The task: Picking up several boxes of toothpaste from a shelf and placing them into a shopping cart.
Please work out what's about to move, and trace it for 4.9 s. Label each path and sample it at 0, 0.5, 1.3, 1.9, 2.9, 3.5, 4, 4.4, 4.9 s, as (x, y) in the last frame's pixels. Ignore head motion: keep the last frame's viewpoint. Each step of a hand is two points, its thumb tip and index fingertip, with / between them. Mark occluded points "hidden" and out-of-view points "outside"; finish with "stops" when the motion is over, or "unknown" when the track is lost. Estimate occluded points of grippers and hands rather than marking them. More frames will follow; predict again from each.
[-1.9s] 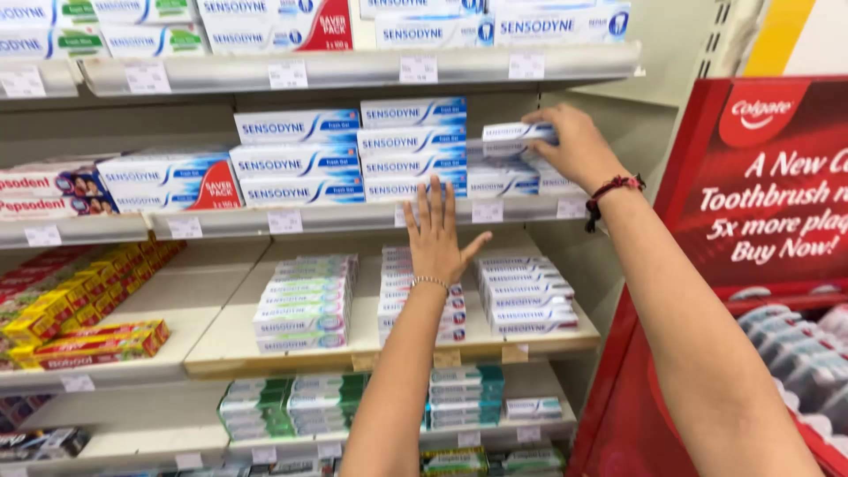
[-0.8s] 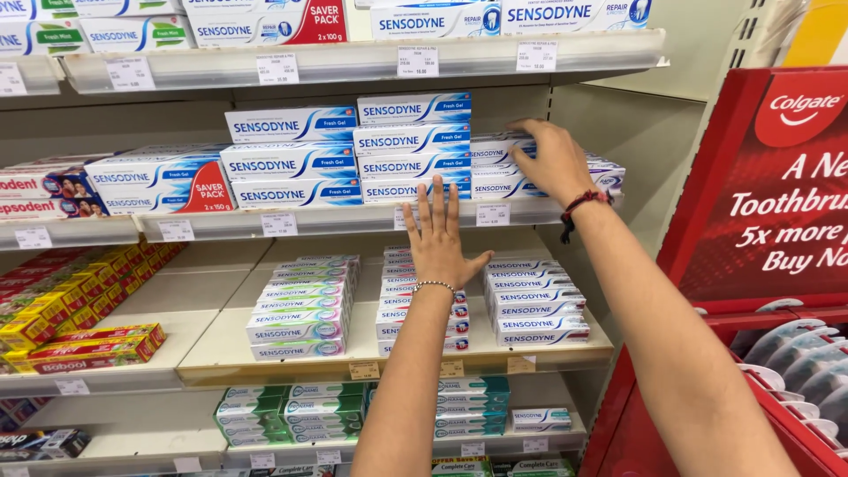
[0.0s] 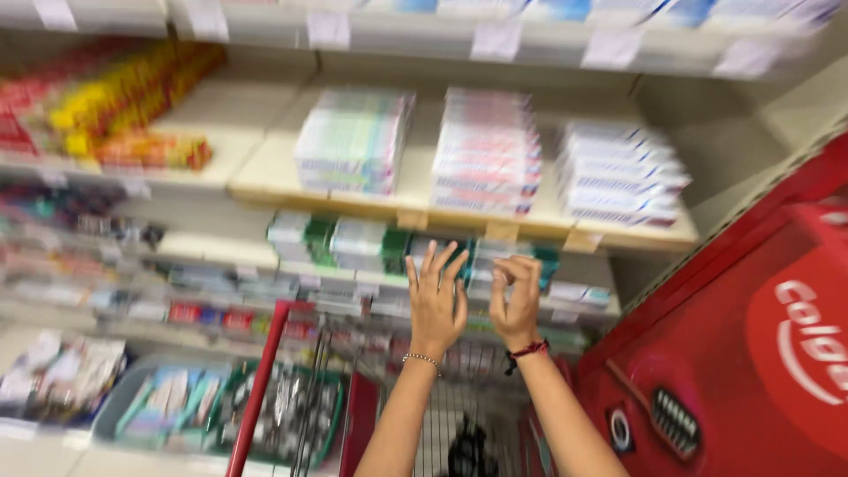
small white and blue Sensodyne box: hidden (409, 419) (409, 419) (420, 445) (458, 413) (447, 379) (441, 383) (448, 399) (467, 389)
black floral cloth: (468, 448) (468, 448) (446, 429) (443, 426) (499, 418) (470, 447) (464, 430) (470, 415) (500, 402)
left hand: (458, 281)/(463, 251) outside/(387, 460) (390, 401)/(394, 381) (411, 410)/(404, 406) (441, 428)/(450, 419) (436, 402)/(453, 396) (434, 385)/(457, 392) (443, 388)/(459, 395) (462, 395)/(475, 390)
right hand: (503, 269)/(506, 257) (433, 460)/(425, 442) (432, 476)/(439, 417) (448, 424)/(447, 407) (494, 411)/(507, 389) (447, 438)/(463, 411) (449, 424)/(463, 394) (458, 416)/(474, 386) (490, 385)/(508, 361)

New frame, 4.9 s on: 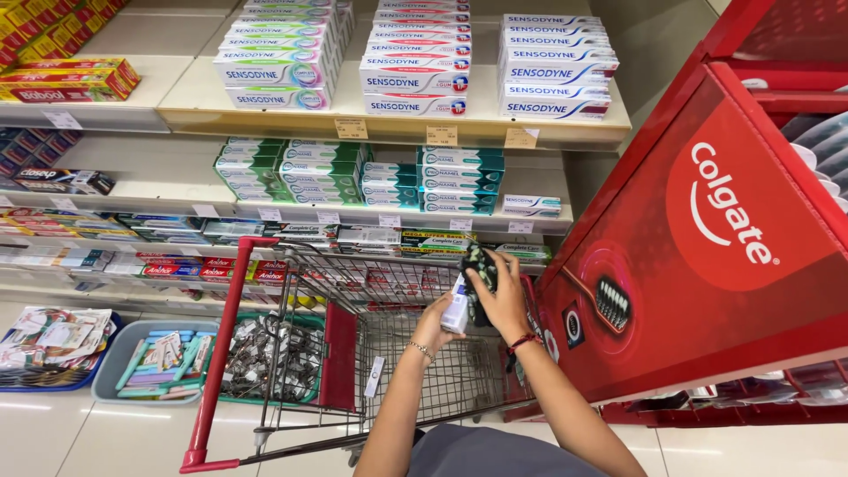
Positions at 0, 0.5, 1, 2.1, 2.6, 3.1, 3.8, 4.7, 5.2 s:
small white and blue Sensodyne box: (457, 305) (463, 308) (459, 294) (444, 304) (440, 300) (492, 198) outside outside outside
black floral cloth: (478, 278) (489, 279) (479, 302) (475, 292) (470, 371) (472, 356) stops
left hand: (448, 294)/(461, 291) (448, 290)/(468, 308) (441, 280)/(444, 278) (426, 288)/(445, 302) (407, 285)/(427, 297) (458, 207)/(468, 202) outside outside outside
right hand: (471, 272)/(486, 250) (481, 261)/(497, 245) (482, 271)/(475, 274) (467, 285)/(482, 266) (477, 294)/(473, 300) (486, 208)/(532, 169) outside outside outside

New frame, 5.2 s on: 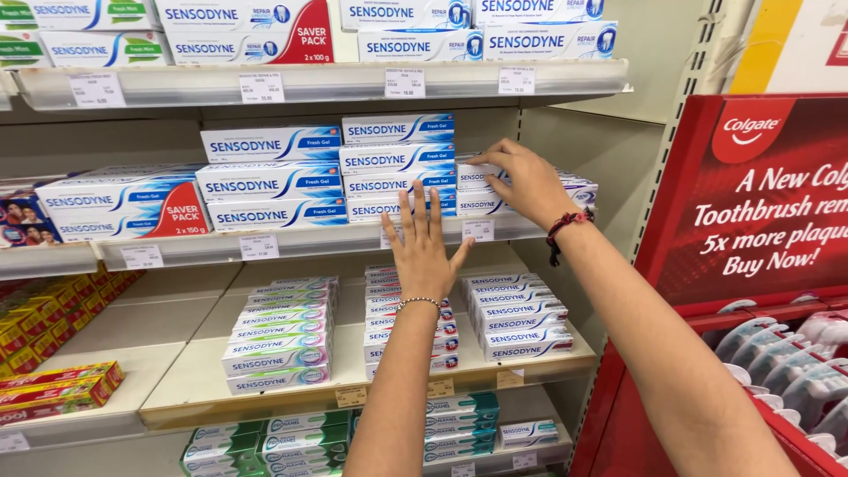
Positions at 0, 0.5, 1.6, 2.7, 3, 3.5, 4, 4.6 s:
left hand: (475, 238)/(430, 188) (475, 240)/(430, 189) (477, 239)/(432, 188) (468, 236)/(434, 186) (436, 328)/(439, 285) outside outside outside
right hand: (488, 179)/(473, 163) (486, 179)/(474, 164) (506, 172)/(484, 154) (507, 168)/(507, 129) (502, 279)/(507, 252) outside outside outside

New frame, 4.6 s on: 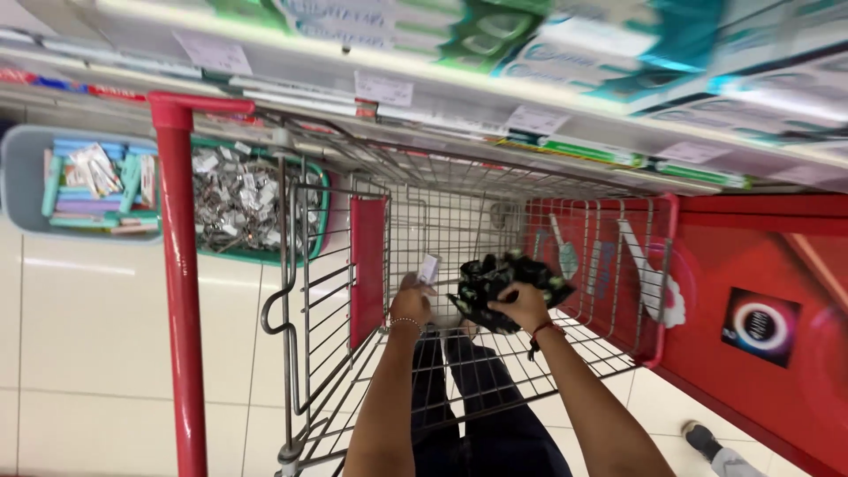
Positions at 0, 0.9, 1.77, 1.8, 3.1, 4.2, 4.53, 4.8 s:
small white and blue Sensodyne box: (425, 274) (571, 377) (669, 381) (677, 381) outside (723, 363) (694, 355) (676, 318)
black floral cloth: (507, 289) (586, 377) (784, 461) (796, 458) outside outside outside outside
left hand: (427, 301)/(428, 289) (552, 363)/(554, 326) (643, 331)/(658, 311) (650, 330)/(665, 311) outside (705, 269)/(713, 227) (676, 271)/(694, 251) (643, 233)/(670, 231)
right hand: (489, 306)/(502, 299) (601, 352)/(596, 336) (752, 439)/(780, 393) (749, 438)/(770, 391) outside outside outside outside

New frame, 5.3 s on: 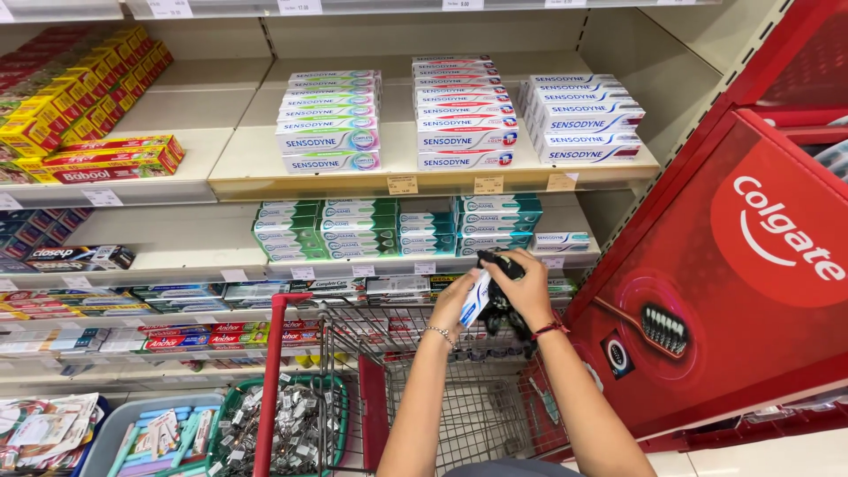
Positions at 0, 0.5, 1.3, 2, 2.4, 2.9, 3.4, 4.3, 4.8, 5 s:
small white and blue Sensodyne box: (474, 298) (470, 294) (495, 200) outside outside outside outside outside stops
black floral cloth: (501, 291) (505, 302) (456, 407) stops
left hand: (473, 273)/(482, 276) (475, 286)/(470, 280) (483, 205)/(473, 185) (527, 28)/outside (519, 52)/outside (514, 62)/outside (522, 59)/outside (501, 47)/outside (361, 102)/(331, 2) (295, 130)/(262, 48)
right hand: (488, 263)/(496, 256) (493, 257)/(504, 265) (513, 228)/(513, 193) outside outside outside outside outside (465, 12)/outside (391, 86)/(389, 42)

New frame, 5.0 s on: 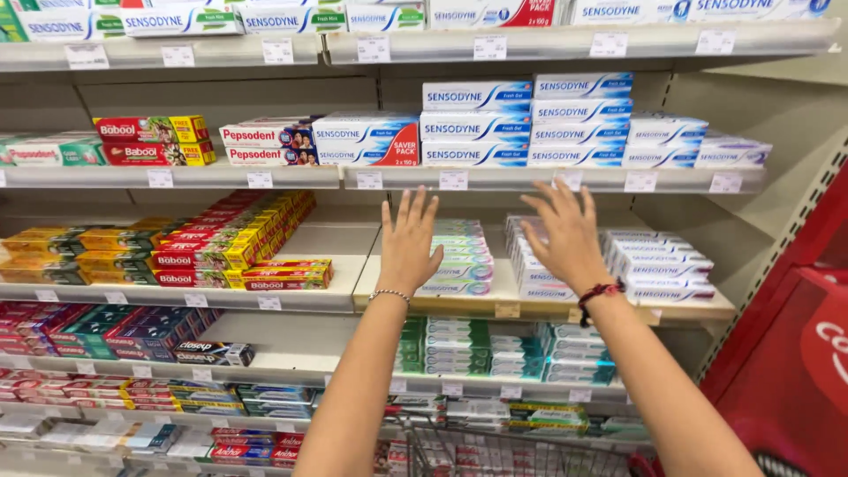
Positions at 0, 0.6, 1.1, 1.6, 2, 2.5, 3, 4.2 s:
left hand: (442, 248)/(435, 197) (430, 469)/(410, 427) (405, 459)/(391, 443) (397, 462)/(387, 440) (394, 462)/(384, 444) (389, 453)/(389, 426) (467, 299)/(478, 270) (473, 181)/(417, 115)
right hand: (524, 224)/(526, 198) (439, 467)/(441, 446) outside outside outside outside/(452, 474) (505, 290)/(500, 269) (454, 124)/(464, 90)

